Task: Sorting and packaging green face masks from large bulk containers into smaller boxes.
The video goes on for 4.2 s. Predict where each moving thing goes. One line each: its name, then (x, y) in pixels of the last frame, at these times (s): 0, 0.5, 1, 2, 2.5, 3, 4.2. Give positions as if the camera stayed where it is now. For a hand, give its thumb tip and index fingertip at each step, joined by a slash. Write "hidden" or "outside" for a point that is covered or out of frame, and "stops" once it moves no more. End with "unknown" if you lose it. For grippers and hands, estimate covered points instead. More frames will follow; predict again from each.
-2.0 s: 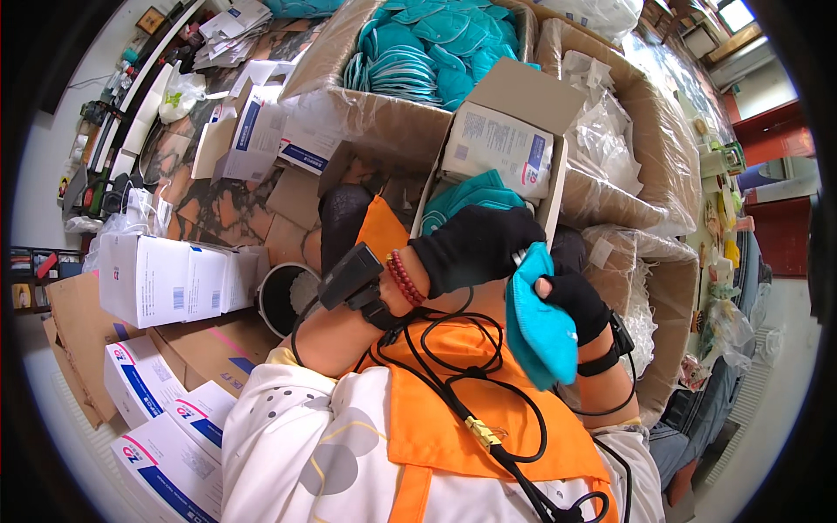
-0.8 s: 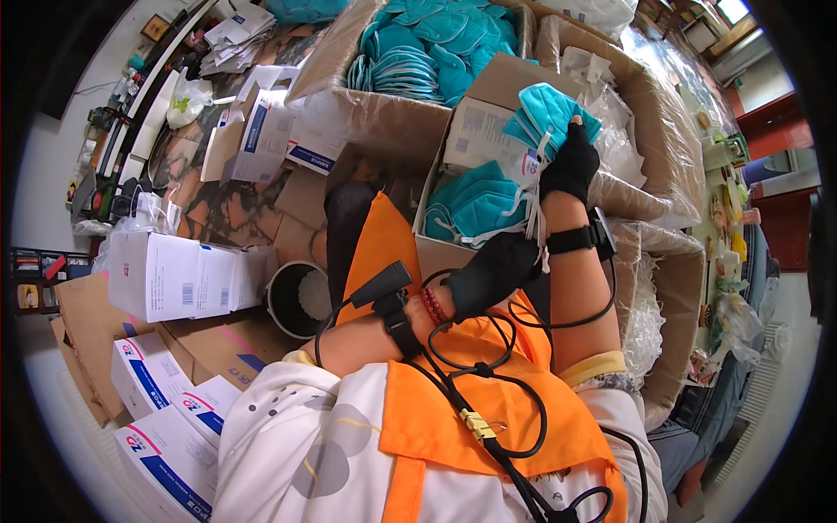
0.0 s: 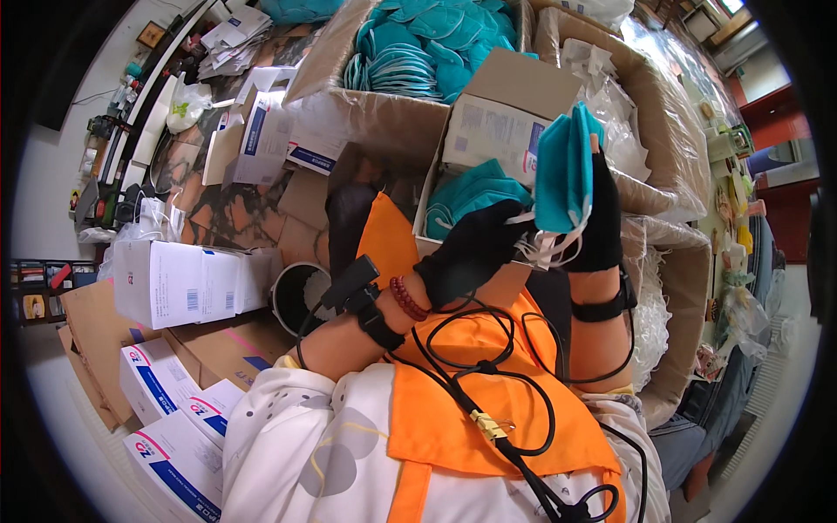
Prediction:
bunch of teal face masks with white straps: (564, 170) (604, 172) (624, 202) (538, 252) (572, 194) (595, 197) (592, 206)
left hand: (527, 233)/(533, 219) (535, 236)/(548, 230) (540, 245)/(556, 227) (514, 223)/(528, 212) (526, 248)/(534, 218) (503, 242)/(526, 212) (526, 235)/(543, 213)
right hand: (591, 141)/(561, 136) (600, 168)/(579, 158) (612, 178)/(598, 186) (549, 204)/(532, 214) (567, 195)/(557, 172) (607, 185)/(579, 179) (599, 191)/(575, 175)

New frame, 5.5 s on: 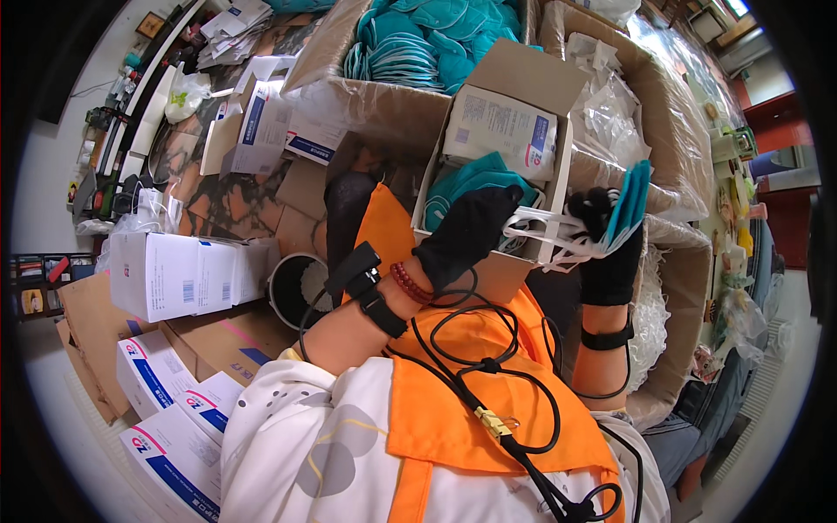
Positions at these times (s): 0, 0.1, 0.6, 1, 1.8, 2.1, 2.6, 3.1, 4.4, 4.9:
bunch of teal face masks with white straps: (628, 207) (633, 204) (564, 230) (580, 241) (567, 220) (566, 222) (567, 233) (550, 232) (563, 222) (562, 224)
left hand: (500, 221)/(519, 197) (501, 218)/(512, 200) (521, 212)/(525, 205) (521, 217)/(533, 210) (527, 230)/(535, 203) (530, 230)/(539, 205) (528, 237)/(533, 203) (549, 254)/(547, 230) (524, 257)/(537, 216) (518, 251)/(538, 224)
right hand: (633, 202)/(605, 190) (645, 204)/(616, 190) (572, 203)/(550, 204) (571, 204)/(548, 209) (574, 190)/(550, 181) (568, 197)/(544, 192) (549, 232)/(544, 202) (560, 208)/(544, 219) (535, 226)/(542, 213) (545, 221)/(544, 207)

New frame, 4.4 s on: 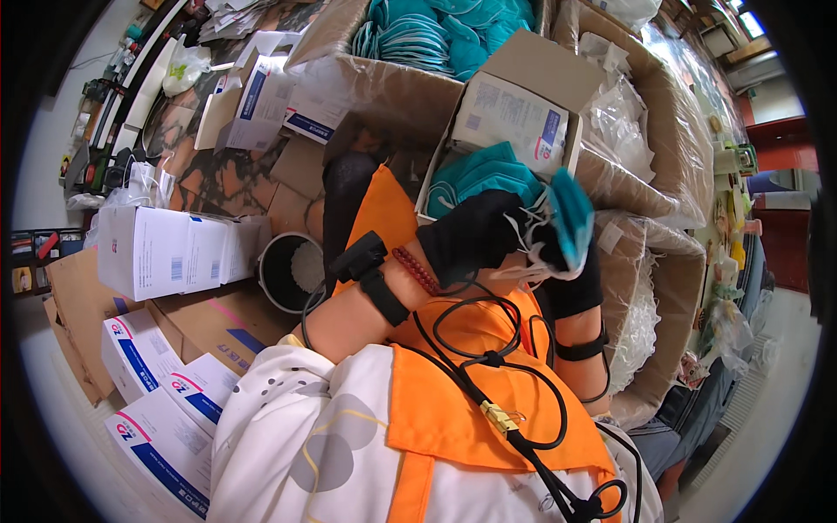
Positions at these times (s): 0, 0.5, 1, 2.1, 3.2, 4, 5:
bunch of teal face masks with white straps: (569, 218) (568, 220) (605, 183) (631, 200) (658, 215) (606, 226) (620, 242)
left hand: (529, 250)/(546, 210) (523, 244)/(546, 218) (532, 257)/(547, 232) (364, 153)/(397, 159) (295, 258)/(299, 239) (554, 239)/(559, 211) (522, 295)/(516, 279)
right hand: (539, 220)/(547, 208) (551, 216)/(550, 202) (582, 207)/(579, 201) (661, 181)/(628, 156) (630, 216)/(615, 179) (582, 210)/(578, 203) (605, 240)/(628, 207)

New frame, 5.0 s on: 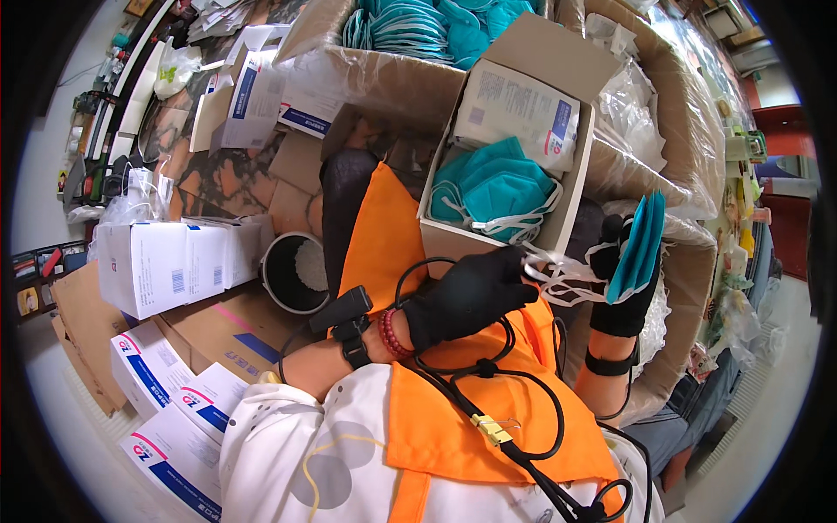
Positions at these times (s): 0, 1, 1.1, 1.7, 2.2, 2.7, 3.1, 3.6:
bunch of teal face masks with white straps: (637, 248) (584, 282) (565, 237) (520, 126) (604, 174) (666, 167) (661, 157) (662, 160)
left hand: (533, 304)/(526, 285) (555, 308)/(574, 265) (551, 284)/(559, 242) (488, 190)/(494, 157) (556, 216)/(563, 193) (503, 244)/(517, 240) (510, 252)/(529, 212) (501, 249)/(514, 222)
right hand: (621, 245)/(645, 210) (622, 257)/(585, 237) (607, 225)/(578, 220) (639, 196)/(616, 199) (599, 231)/(594, 190) (660, 190)/(633, 189) (648, 181)/(624, 177) (659, 181)/(634, 173)

